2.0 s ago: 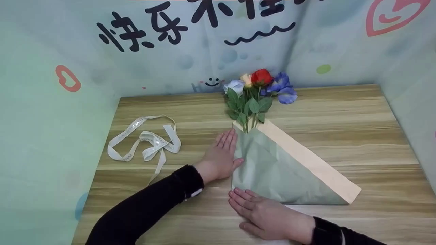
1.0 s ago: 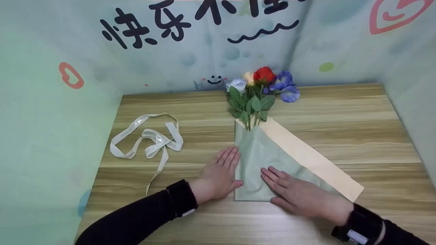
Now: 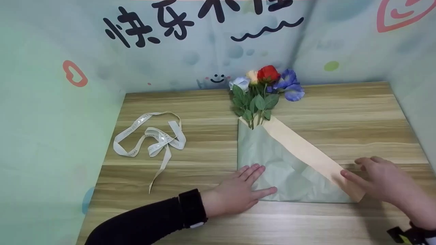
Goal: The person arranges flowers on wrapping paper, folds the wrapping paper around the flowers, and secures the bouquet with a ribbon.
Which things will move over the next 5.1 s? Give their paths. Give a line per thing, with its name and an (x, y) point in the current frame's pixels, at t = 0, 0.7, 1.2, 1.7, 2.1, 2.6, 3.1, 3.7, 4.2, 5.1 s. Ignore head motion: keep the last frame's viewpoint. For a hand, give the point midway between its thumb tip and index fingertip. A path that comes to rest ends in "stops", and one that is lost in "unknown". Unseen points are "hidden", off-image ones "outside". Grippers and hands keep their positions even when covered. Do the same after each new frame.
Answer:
green and peach wrapping paper: (281, 165) (282, 164) (282, 163) (272, 160) (257, 158) (245, 157) stops
right hand: (344, 164) (353, 175) (342, 146) (289, 170) (270, 167) (259, 170) (259, 170) (250, 177) unknown

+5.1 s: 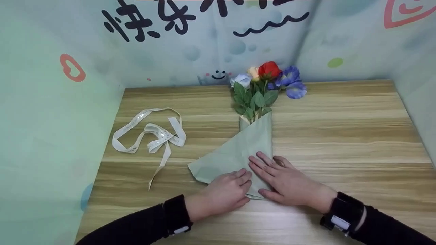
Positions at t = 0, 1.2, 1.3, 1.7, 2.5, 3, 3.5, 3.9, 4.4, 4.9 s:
left hand: (249, 184) (253, 184) (253, 184) (260, 185) (268, 212) unknown
right hand: (253, 172) (252, 164) (252, 161) (255, 156) (263, 128) (265, 123) (266, 154) (268, 162) (266, 127) (266, 155)

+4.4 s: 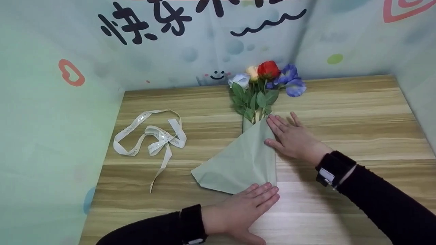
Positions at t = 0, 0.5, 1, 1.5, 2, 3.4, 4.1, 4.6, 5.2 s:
green and peach wrapping paper: (249, 159) (248, 159) (247, 159) (249, 161) (249, 161) (259, 163) (331, 171) (372, 164) (375, 163)
bunch of artificial flowers: (263, 86) (263, 86) (263, 86) (263, 86) (263, 86) (264, 86) (327, 89) (356, 82) (357, 82)
right hand: (266, 126) (267, 154) (266, 168) (266, 168) unknown

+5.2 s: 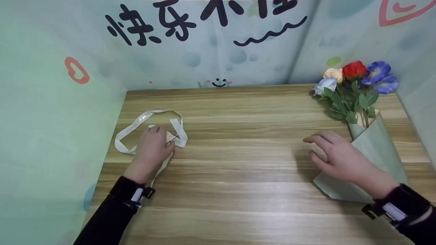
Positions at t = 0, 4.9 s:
white printed ribbon: (154, 132) (267, 168)
left hand: (169, 133) (123, 157)
right hand: (307, 142) (406, 141)

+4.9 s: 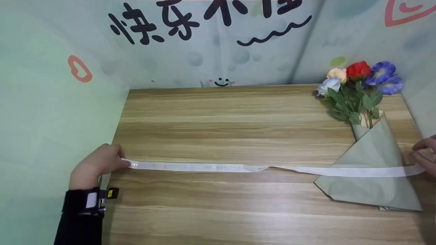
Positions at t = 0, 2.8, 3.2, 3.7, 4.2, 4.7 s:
green and peach wrapping paper: (372, 168) (372, 92) (334, 123) (282, 158) (260, 177) (252, 177)
bunch of artificial flowers: (357, 90) (396, 16) (362, 30) (296, 58) (259, 99) (259, 100)
white printed ribbon: (270, 168) (316, 158) stops
left hand: (125, 156) (185, 126) (196, 130) (206, 137) (216, 147) (226, 151)
right hand: (410, 143) (414, 60) (346, 89) (292, 122) (268, 140) (265, 140)

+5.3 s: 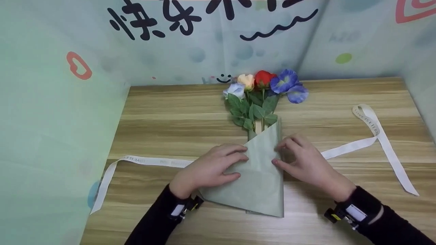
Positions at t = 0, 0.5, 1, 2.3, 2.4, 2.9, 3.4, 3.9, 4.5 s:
green and peach wrapping paper: (256, 174) (259, 174) (261, 174) (263, 165) (263, 165) (261, 167) (266, 161) (268, 160) (263, 162)
bunch of artificial flowers: (262, 97) (262, 97) (262, 96) (273, 85) (275, 84) (274, 91) (281, 88) (277, 84) (274, 80)
left hand: (242, 162) (248, 170) (251, 170) (239, 156) (238, 149) (230, 140) (245, 169) (252, 160) (258, 161)
right hand: (274, 150) (268, 156) (270, 151) (269, 142) (270, 142) (270, 143) (272, 140) (270, 138) (261, 142)

